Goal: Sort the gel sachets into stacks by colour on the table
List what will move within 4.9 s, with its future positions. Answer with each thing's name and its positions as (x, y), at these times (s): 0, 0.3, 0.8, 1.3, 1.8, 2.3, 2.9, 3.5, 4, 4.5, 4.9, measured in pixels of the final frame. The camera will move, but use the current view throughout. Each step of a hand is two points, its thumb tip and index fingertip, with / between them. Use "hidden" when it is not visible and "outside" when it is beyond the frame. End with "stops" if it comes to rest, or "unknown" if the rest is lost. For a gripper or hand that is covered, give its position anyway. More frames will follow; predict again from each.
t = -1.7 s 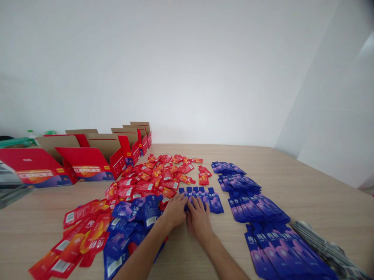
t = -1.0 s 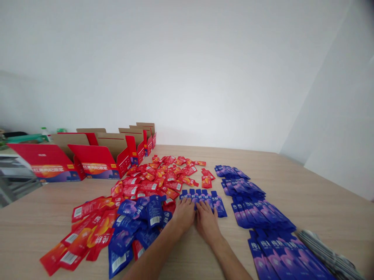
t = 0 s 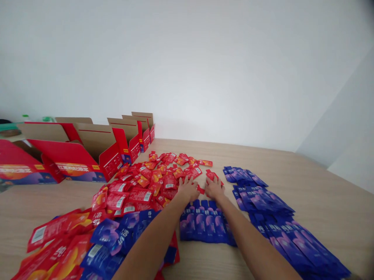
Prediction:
pile of red gel sachets: (153, 180) (154, 180) (147, 180) (144, 181) (144, 180) (146, 182) (141, 183) (139, 184) (138, 181) (131, 188) (135, 189)
red gel sachet: (214, 177) (201, 176) (181, 176) (172, 176) hidden hidden hidden hidden hidden hidden hidden
red gel sachet: (205, 163) (205, 163) (205, 163) (205, 163) (205, 163) (207, 162) (196, 164) (178, 171) (142, 192) hidden hidden
blue gel sachet: hidden hidden hidden hidden hidden hidden hidden hidden (145, 243) (145, 243) (163, 249)
left hand: (200, 192)/(198, 182) (192, 192)/(191, 181) (173, 190)/(173, 181) (165, 189)/(164, 182) (183, 180)/(183, 170) (193, 169)/(193, 161) (191, 162)/(191, 161) (169, 168)/(173, 164) (119, 199)/(124, 189) (129, 218)/(130, 210) (155, 244)/(146, 228)
right hand: (207, 183)/(208, 177) (194, 185)/(196, 176) (176, 185)/(179, 175) (168, 185)/(170, 177) (187, 176)/(187, 170) (198, 169)/(199, 162) (198, 167)/(199, 165) (182, 175)/(178, 172) (145, 201)/(142, 189) (156, 214)/(147, 203) (180, 258)/(166, 248)

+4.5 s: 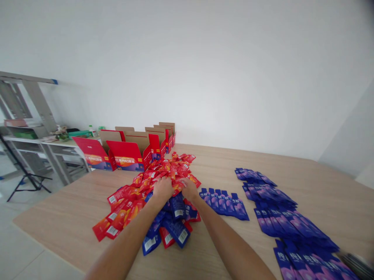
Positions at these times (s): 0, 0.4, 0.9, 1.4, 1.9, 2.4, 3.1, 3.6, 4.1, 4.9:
blue gel sachet: (178, 206) (190, 211) (202, 206) (217, 198) (222, 207) (227, 201) (240, 204) (237, 202) (240, 205) (240, 205)
blue gel sachet: hidden hidden (181, 210) (181, 210) (181, 210) (181, 210) (181, 210) (181, 210) (178, 208) (211, 209)
left hand: (170, 187)/(170, 183) (186, 203)/(179, 195) (200, 194)/(200, 197) (219, 208)/(217, 209) (222, 222)/(219, 219) (230, 213)/(220, 198) (236, 213)/(232, 203) (220, 213)/(220, 204) (191, 213)/(195, 206) (211, 201)/(209, 200)
right hand: (185, 189)/(179, 181) (201, 212)/(193, 205) (207, 204)/(203, 202) (220, 206)/(224, 216) (227, 203)/(230, 214) (233, 205)/(232, 201) (245, 210)/(239, 207) (239, 209)/(232, 203) (215, 220)/(206, 213) (215, 208)/(218, 219)

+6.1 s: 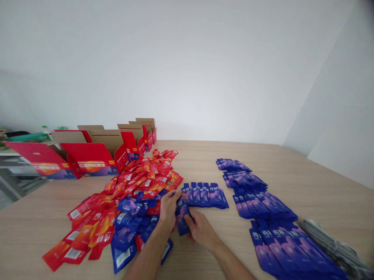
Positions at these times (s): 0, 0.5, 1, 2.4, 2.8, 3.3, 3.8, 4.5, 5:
blue gel sachet: (182, 215) (197, 198) (208, 193) stops
blue gel sachet: (151, 234) (151, 234) (151, 234) (169, 245) (185, 206) (182, 196) (184, 198) (189, 202) (187, 200)
left hand: (181, 189)/(182, 193) (200, 205)/(197, 201) unknown
right hand: (185, 214)/(183, 221) (203, 199)/(199, 208) (215, 204)/(214, 194) (171, 250)/(164, 229) (190, 213)/(189, 205) (192, 213)/(188, 202) (195, 209)/(189, 201) (196, 203)/(194, 206) (193, 206)/(194, 204)

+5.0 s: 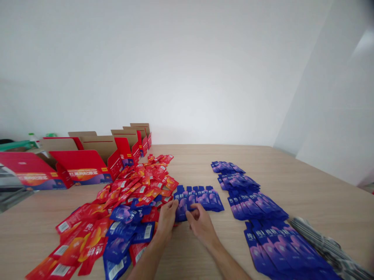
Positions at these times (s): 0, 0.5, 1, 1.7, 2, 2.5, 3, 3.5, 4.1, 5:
blue gel sachet: (182, 205) (194, 196) (197, 199) (195, 198) (193, 198) (193, 198) (193, 198) (193, 198) hidden hidden
blue gel sachet: (122, 214) (122, 214) (122, 214) (122, 214) (122, 214) (122, 214) (151, 207) (180, 215) (184, 210) (175, 208)
left hand: (180, 200)/(181, 207) (193, 208)/(190, 195) (192, 207)/(196, 200) (192, 209)/(197, 203) (187, 212)/(191, 203) (146, 221)/(149, 207) (149, 209)/(153, 204) (175, 198)/(173, 204) (181, 206)/(179, 203) (172, 199)/(176, 203)
right hand: (188, 211)/(189, 209) (202, 203)/(201, 200) (203, 203)/(201, 200) (203, 208)/(199, 202) (198, 209)/(194, 202) (167, 217)/(160, 214) (168, 216)/(163, 211) (182, 209)/(181, 210) (190, 205)/(188, 211) (182, 211)/(183, 206)

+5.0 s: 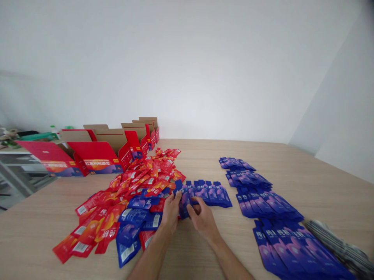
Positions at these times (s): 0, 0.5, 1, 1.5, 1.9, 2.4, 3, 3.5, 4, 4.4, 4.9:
blue gel sachet: (183, 201) (184, 200) (189, 191) (194, 193) (194, 193) (193, 192) (193, 192) (193, 192) hidden hidden hidden
blue gel sachet: (139, 203) (139, 203) (139, 203) (139, 203) (139, 203) (139, 203) (141, 204) (184, 208) (192, 200) (198, 193) (218, 189)
right hand: (190, 204)/(191, 200) (192, 203)/(193, 207) (198, 202)/(197, 200) (200, 203)/(200, 198) (200, 204)/(200, 198) (193, 207)/(190, 202) (190, 208)/(186, 204) (192, 204)/(183, 207) (194, 202)/(195, 200) (204, 197)/(203, 194) (224, 197)/(223, 191)

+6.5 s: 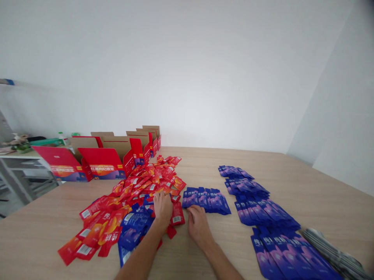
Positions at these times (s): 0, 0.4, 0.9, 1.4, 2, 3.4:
blue gel sachet: (151, 202) (170, 195) (187, 204) (185, 199) (204, 193) (205, 198)
left hand: (168, 198)/(169, 198) (171, 193)/(173, 193) (180, 194)/(180, 195) (185, 200)/(184, 198) (201, 203)/(200, 194) (167, 224)/(169, 211)
right hand: (192, 213)/(186, 211) (189, 214)/(187, 206) (188, 211)/(187, 212) (190, 218)/(189, 201) (210, 206)/(207, 197) (190, 217)/(183, 212)

